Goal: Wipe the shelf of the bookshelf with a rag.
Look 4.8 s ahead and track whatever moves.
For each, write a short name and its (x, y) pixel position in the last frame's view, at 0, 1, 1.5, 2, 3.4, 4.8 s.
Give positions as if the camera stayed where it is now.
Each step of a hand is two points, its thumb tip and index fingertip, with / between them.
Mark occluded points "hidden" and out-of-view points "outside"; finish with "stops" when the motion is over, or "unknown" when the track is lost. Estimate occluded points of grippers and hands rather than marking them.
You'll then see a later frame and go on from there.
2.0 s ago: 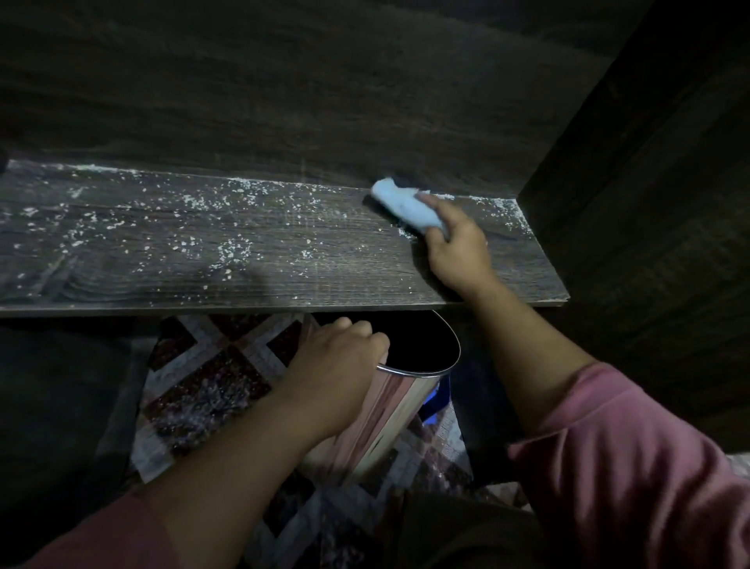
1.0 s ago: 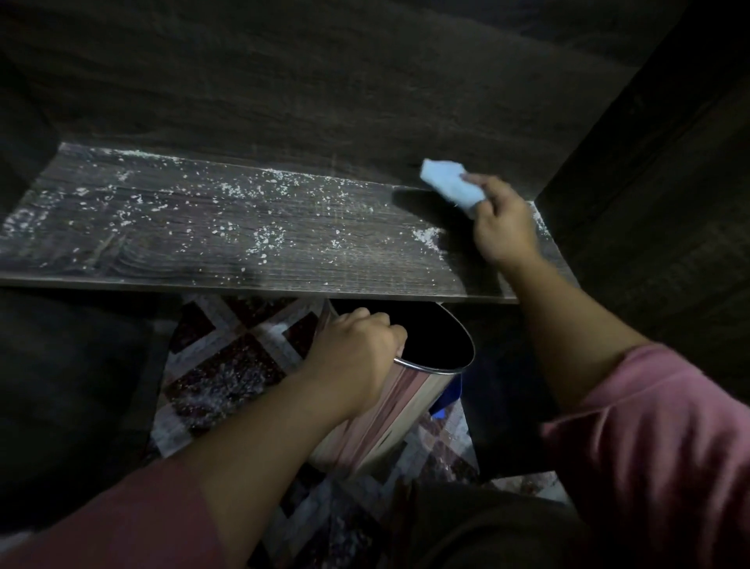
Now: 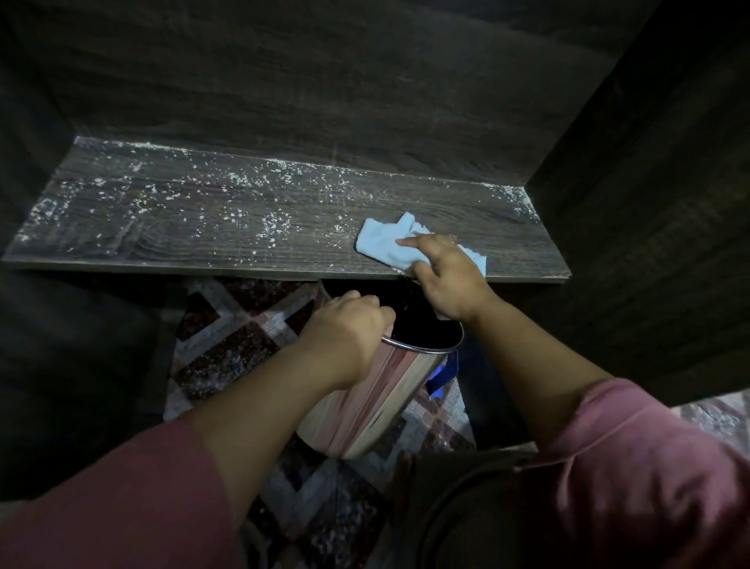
light blue rag: (401, 245) (376, 244) (405, 228) (424, 255) (472, 208) (502, 178)
wood-patterned waste bin: (382, 370) (376, 368) (375, 370) (389, 366) (420, 350) (409, 346)
left hand: (375, 332)/(395, 323) (357, 334)/(382, 331) (359, 341)/(381, 335) (372, 336)/(396, 331) (403, 325)/(420, 321) (392, 323)/(415, 316)
right hand: (416, 263)/(400, 241) (392, 266)/(369, 245) (419, 252)/(410, 230) (431, 256)/(419, 240) (468, 233)/(468, 199) (486, 210)/(506, 180)

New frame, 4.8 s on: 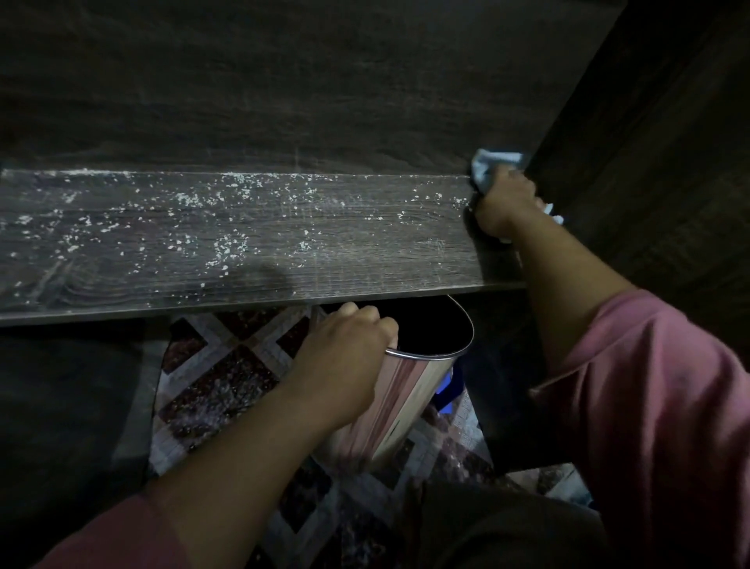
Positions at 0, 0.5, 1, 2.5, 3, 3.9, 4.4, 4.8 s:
light blue rag: (493, 168) (515, 162) (488, 160) (474, 227) (395, 244) (365, 262) (402, 263) (408, 209)
wood-patterned waste bin: (393, 380) (390, 383) (393, 386) (384, 399) (377, 403) (368, 402) (364, 405) (360, 402)
left hand: (372, 353)/(396, 344) (372, 352)/(397, 343) (378, 355)/(404, 343) (368, 356)/(396, 346) (363, 369)/(387, 357) (344, 371)/(367, 364) (343, 368)/(366, 359) (341, 365)/(367, 358)
right hand: (479, 206)/(499, 169) (502, 195)/(523, 171) (488, 197)/(501, 156) (482, 225)/(466, 205) (410, 251)/(394, 225) (402, 277)/(359, 272) (422, 259)/(388, 257) (420, 237)/(409, 207)

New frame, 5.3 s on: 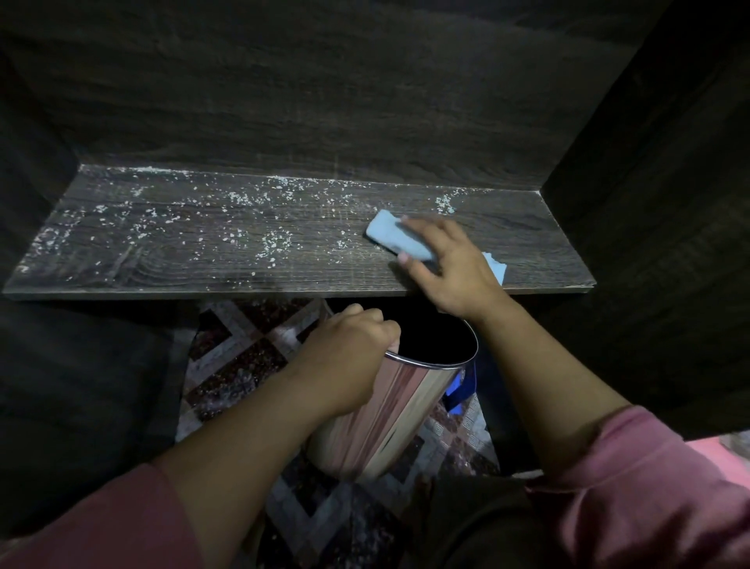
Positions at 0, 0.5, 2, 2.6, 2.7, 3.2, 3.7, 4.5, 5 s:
light blue rag: (408, 241) (390, 265) (398, 259) (437, 191) (464, 166) (441, 188) (412, 227) (406, 279) (458, 267)
wood-patterned waste bin: (391, 388) (388, 394) (389, 408) (388, 398) (391, 396) (396, 389) (393, 388) (378, 394) (381, 390)
left hand: (376, 354)/(399, 345) (372, 362)/(393, 358) (386, 370)/(410, 357) (383, 365)/(406, 354) (386, 363)/(409, 352) (389, 361)/(412, 350) (381, 361)/(407, 348) (371, 364)/(396, 351) (372, 356)/(398, 347)
right hand: (402, 258)/(403, 229) (402, 285)/(391, 265) (421, 281)/(396, 262) (462, 207)/(444, 186) (482, 189)/(471, 160) (458, 205)/(446, 189) (439, 241)/(413, 230) (432, 289)/(401, 276) (461, 256)/(438, 248)

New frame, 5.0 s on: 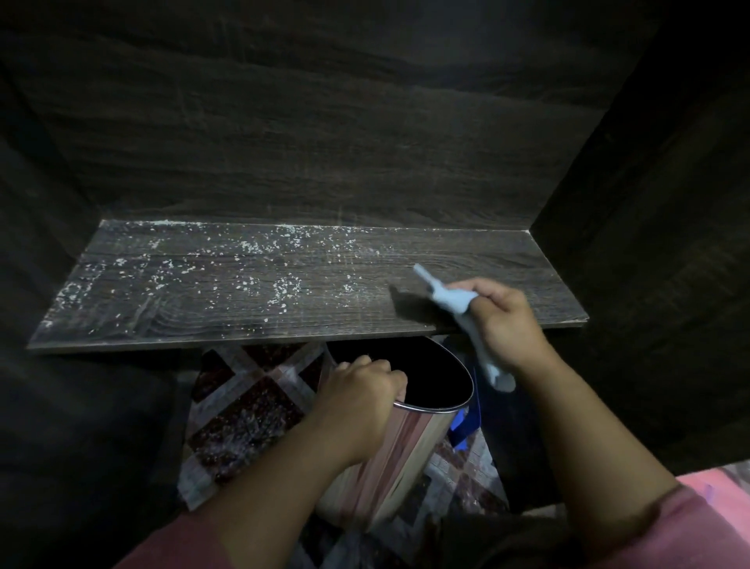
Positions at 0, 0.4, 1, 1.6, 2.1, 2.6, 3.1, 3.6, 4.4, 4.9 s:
light blue rag: (461, 310) (396, 216) (386, 252) (403, 321) (413, 326) (411, 297) (411, 289) (556, 246) (572, 281) (500, 252)
wood-patterned waste bin: (393, 432) (394, 429) (390, 431) (394, 437) (389, 442) (396, 439) (401, 445) (417, 432) (448, 422) (433, 417)
left hand: (382, 397)/(407, 388) (378, 391)/(403, 386) (381, 395)/(404, 385) (383, 402)/(407, 395) (381, 410)/(405, 403) (383, 414)/(405, 407) (386, 423)/(407, 412) (408, 413)/(428, 400) (416, 431)/(443, 409) (414, 399)/(436, 390)
right hand: (462, 298)/(441, 292) (420, 233)/(399, 211) (408, 261)/(381, 251) (428, 328)/(392, 319) (428, 337)/(425, 314) (434, 317)/(424, 295) (420, 336)/(406, 282) (542, 279)/(551, 250) (508, 246)/(518, 215) (506, 258)/(485, 249)

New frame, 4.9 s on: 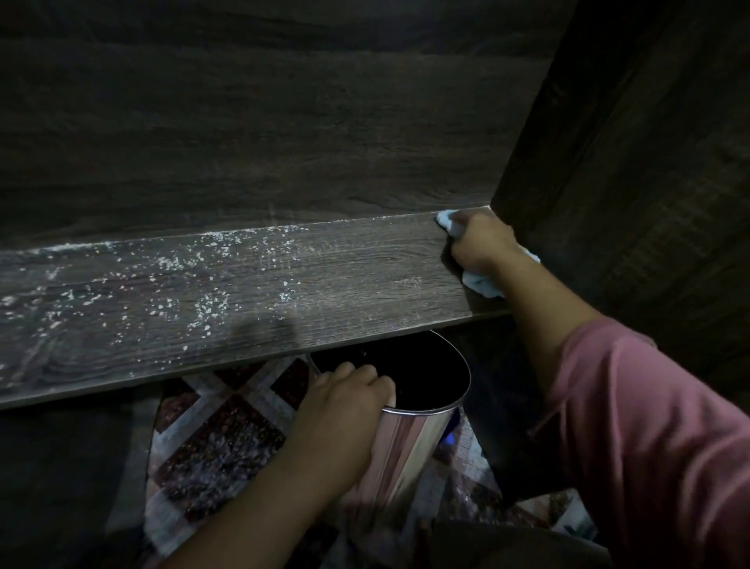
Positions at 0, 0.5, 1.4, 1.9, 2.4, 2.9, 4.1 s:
light blue rag: (457, 235) (479, 251) (439, 255) (468, 237) (373, 210) (342, 222) (433, 218)
wood-patterned waste bin: (389, 433) (385, 430) (378, 430) (370, 432) (353, 436) (342, 438) (337, 446)
left hand: (367, 415)/(390, 401) (367, 405)/(391, 391) (359, 414)/(382, 395) (348, 408)/(371, 392) (334, 402)/(360, 391) (328, 408)/(353, 392) (318, 411)/(345, 403)
right hand: (463, 240)/(441, 233) (468, 233)/(473, 215) (420, 240)/(420, 225) (466, 218)/(473, 215) (384, 220)/(362, 191) (360, 227)/(340, 217) (426, 204)/(416, 183)

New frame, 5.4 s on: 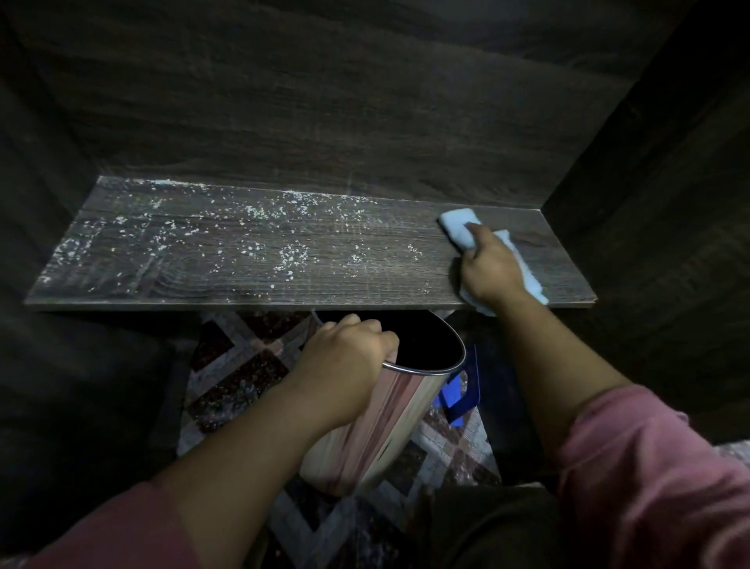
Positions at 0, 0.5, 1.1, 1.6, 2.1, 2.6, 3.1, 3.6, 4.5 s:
light blue rag: (471, 237) (396, 271) (452, 286) (410, 237) (376, 278) (400, 177) (381, 220) (386, 279) (390, 226)
wood-patterned waste bin: (382, 400) (374, 413) (381, 434) (384, 406) (370, 411) (375, 403) (370, 404) (379, 413) (376, 411)
left hand: (369, 364)/(397, 351) (353, 380)/(377, 375) (358, 419)/(380, 403) (363, 382)/(381, 370) (351, 385)/(373, 373) (358, 376)/(376, 372) (347, 370)/(370, 372) (362, 377)/(382, 373) (351, 375)/(375, 378)
right hand: (472, 247)/(471, 222) (408, 281)/(382, 264) (462, 284)/(437, 254) (404, 260)/(394, 230) (400, 289)/(362, 279) (426, 202)/(404, 175) (404, 226)/(380, 218) (415, 281)/(380, 280) (411, 239)/(387, 228)

